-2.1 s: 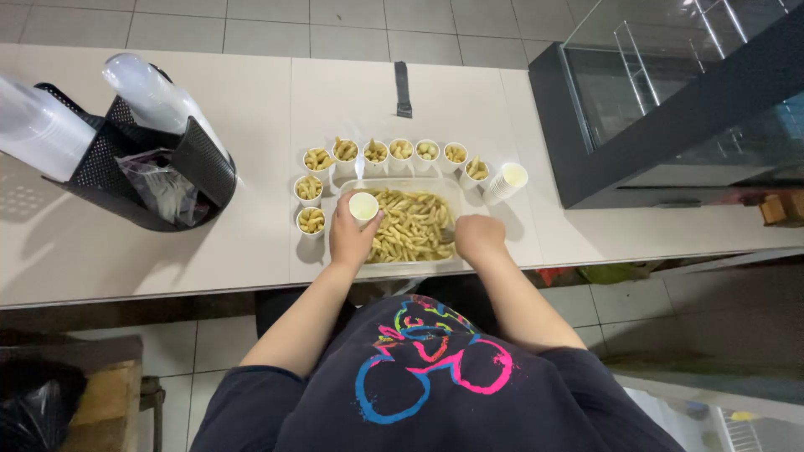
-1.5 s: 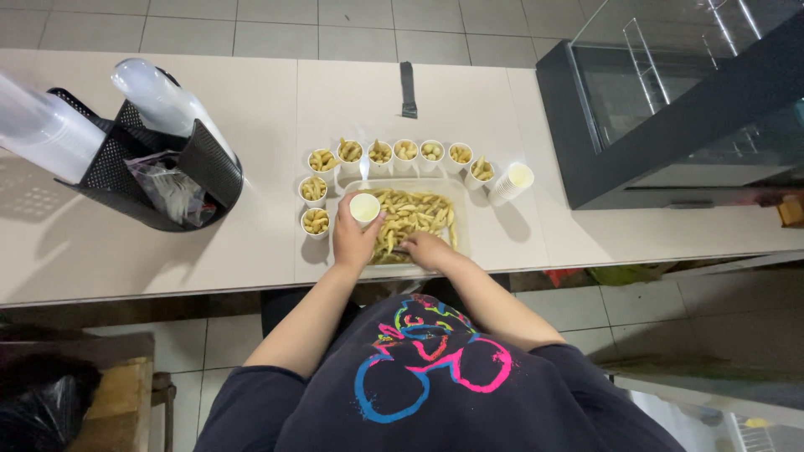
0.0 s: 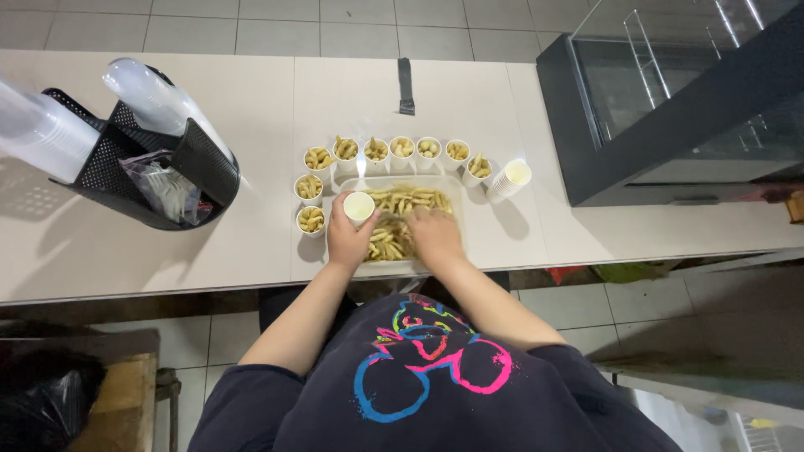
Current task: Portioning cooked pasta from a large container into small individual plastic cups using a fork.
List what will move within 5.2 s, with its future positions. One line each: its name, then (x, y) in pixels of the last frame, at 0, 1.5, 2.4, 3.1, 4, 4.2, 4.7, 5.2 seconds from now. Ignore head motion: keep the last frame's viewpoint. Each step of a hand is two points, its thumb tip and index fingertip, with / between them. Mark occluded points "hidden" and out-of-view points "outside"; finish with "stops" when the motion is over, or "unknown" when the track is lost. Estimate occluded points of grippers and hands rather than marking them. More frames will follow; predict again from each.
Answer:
small white cup: (358, 207) (359, 207) (358, 200) (355, 201) (365, 209) (368, 209) (369, 210) (375, 212)
metal tongs: (400, 226) (401, 249) (419, 233) (437, 219) (428, 203) stops
left hand: (377, 212)/(352, 194) (378, 213)/(350, 193) (377, 207)/(352, 189) (375, 207)/(346, 188) (385, 217)/(357, 193) (387, 217)/(358, 193) (386, 218)/(362, 196) (389, 224)/(372, 195)
right hand: (418, 230)/(413, 220) (407, 244)/(406, 243) (437, 244)/(432, 242) (458, 233)/(455, 231) (443, 211)/(445, 218) stops

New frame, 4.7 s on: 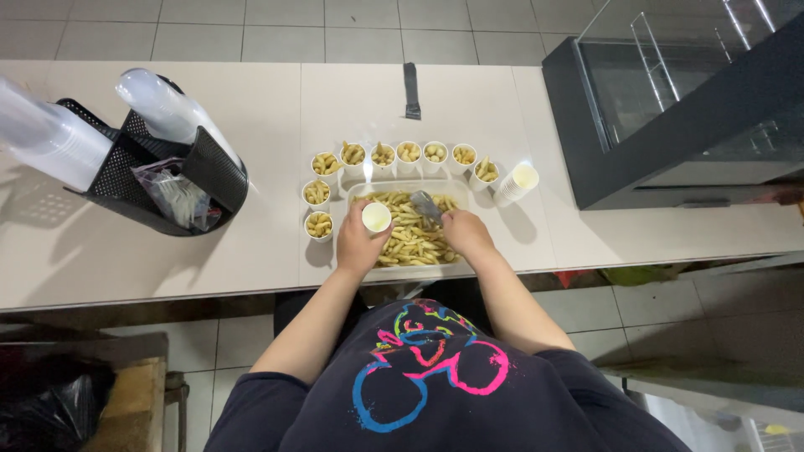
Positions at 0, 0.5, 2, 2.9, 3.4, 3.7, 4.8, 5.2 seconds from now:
metal tongs: (428, 208) (430, 209) (453, 243) (417, 256) (413, 239) (446, 225) (420, 229) (457, 205)
right hand: (445, 216)/(445, 220) (448, 220)/(448, 220) (483, 238)/(479, 241) (433, 254)/(424, 253) (427, 237)/(426, 240) (468, 227)/(466, 228) (429, 228)/(431, 230) (470, 223)/(472, 223)

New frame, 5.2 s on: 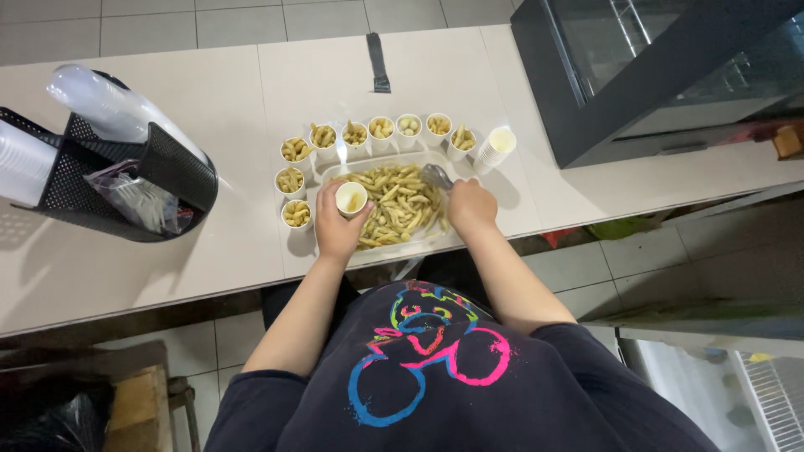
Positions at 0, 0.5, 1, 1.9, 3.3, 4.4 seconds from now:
metal tongs: (438, 178) (423, 198) (395, 184) (427, 192) (404, 183) (386, 210)
right hand: (453, 196)/(455, 195) (442, 210)/(441, 209) (410, 197)/(415, 198) (441, 203)/(448, 203) (425, 200)/(423, 189) (402, 212)/(399, 211)

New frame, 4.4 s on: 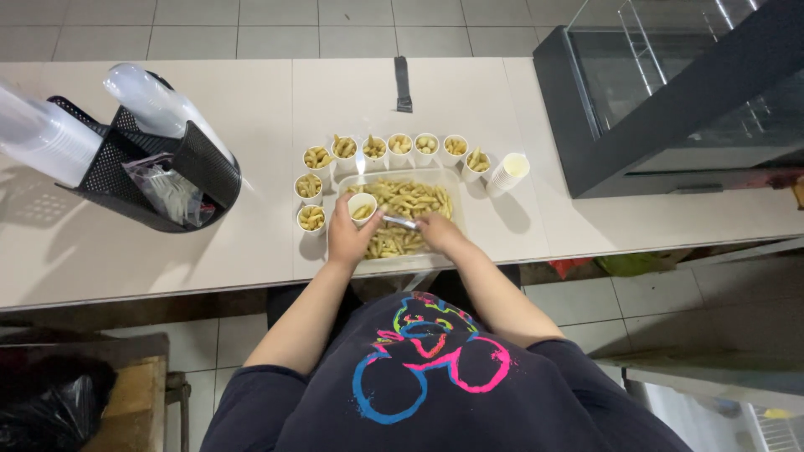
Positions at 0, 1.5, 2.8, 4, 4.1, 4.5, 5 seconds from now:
metal tongs: (401, 222) (427, 205) (456, 199) (421, 207) (417, 208) (416, 199) (456, 204)
left hand: (381, 214)/(354, 195) (383, 216)/(360, 200) (382, 215)/(357, 194) (387, 225)/(370, 201) stops
right hand: (415, 226)/(413, 225) (447, 225)/(445, 222) (473, 214)/(471, 212) (436, 218)/(439, 220) (429, 219)/(432, 217) (440, 214)/(437, 205) (474, 215)/(473, 216)

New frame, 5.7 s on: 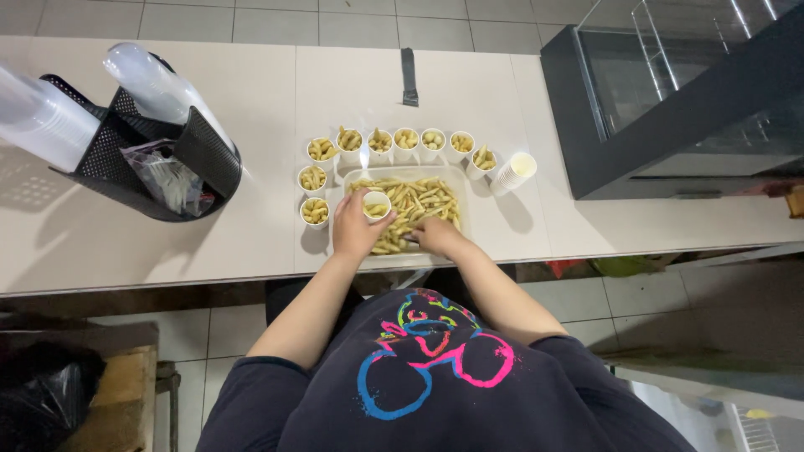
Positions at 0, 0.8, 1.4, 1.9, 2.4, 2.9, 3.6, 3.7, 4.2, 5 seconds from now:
metal tongs: (411, 237) (437, 207) (418, 197) (436, 207) (403, 233) (391, 242) (453, 205) (447, 204) (437, 199) (403, 207)
right hand: (415, 234)/(417, 234) (445, 224)/(447, 223) (438, 216)/(437, 210) (452, 229)/(449, 223) (424, 244)/(415, 238) (410, 250)/(403, 241) (471, 216)/(471, 218) (464, 216)/(464, 217) (453, 213)/(453, 210) (423, 224)/(420, 212)

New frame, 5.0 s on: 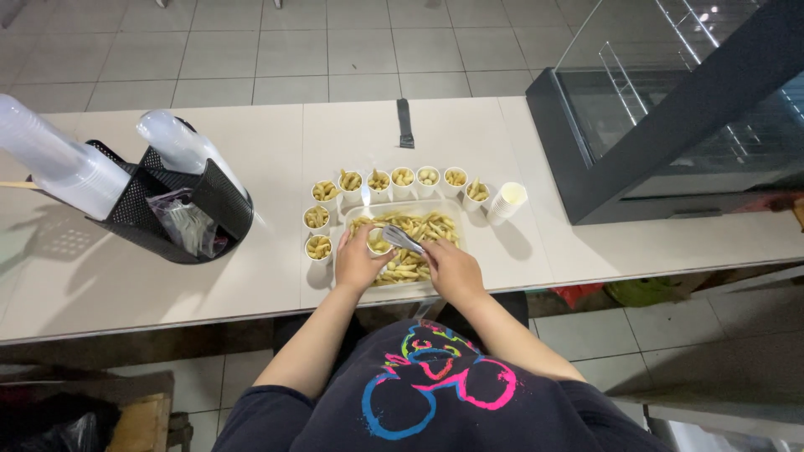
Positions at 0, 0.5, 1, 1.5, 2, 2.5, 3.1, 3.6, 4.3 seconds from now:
metal tongs: (404, 241) (402, 235) (411, 233) (445, 255) (460, 240) (424, 269) (426, 241) (440, 228) (425, 233)
right hand: (424, 256)/(421, 245) (423, 254)/(421, 241) (431, 252)/(430, 238) (454, 269)/(451, 268) (480, 243)/(477, 246) (441, 269)/(440, 272) (442, 245)/(440, 245) (449, 244)/(450, 244) (430, 255)/(425, 248)

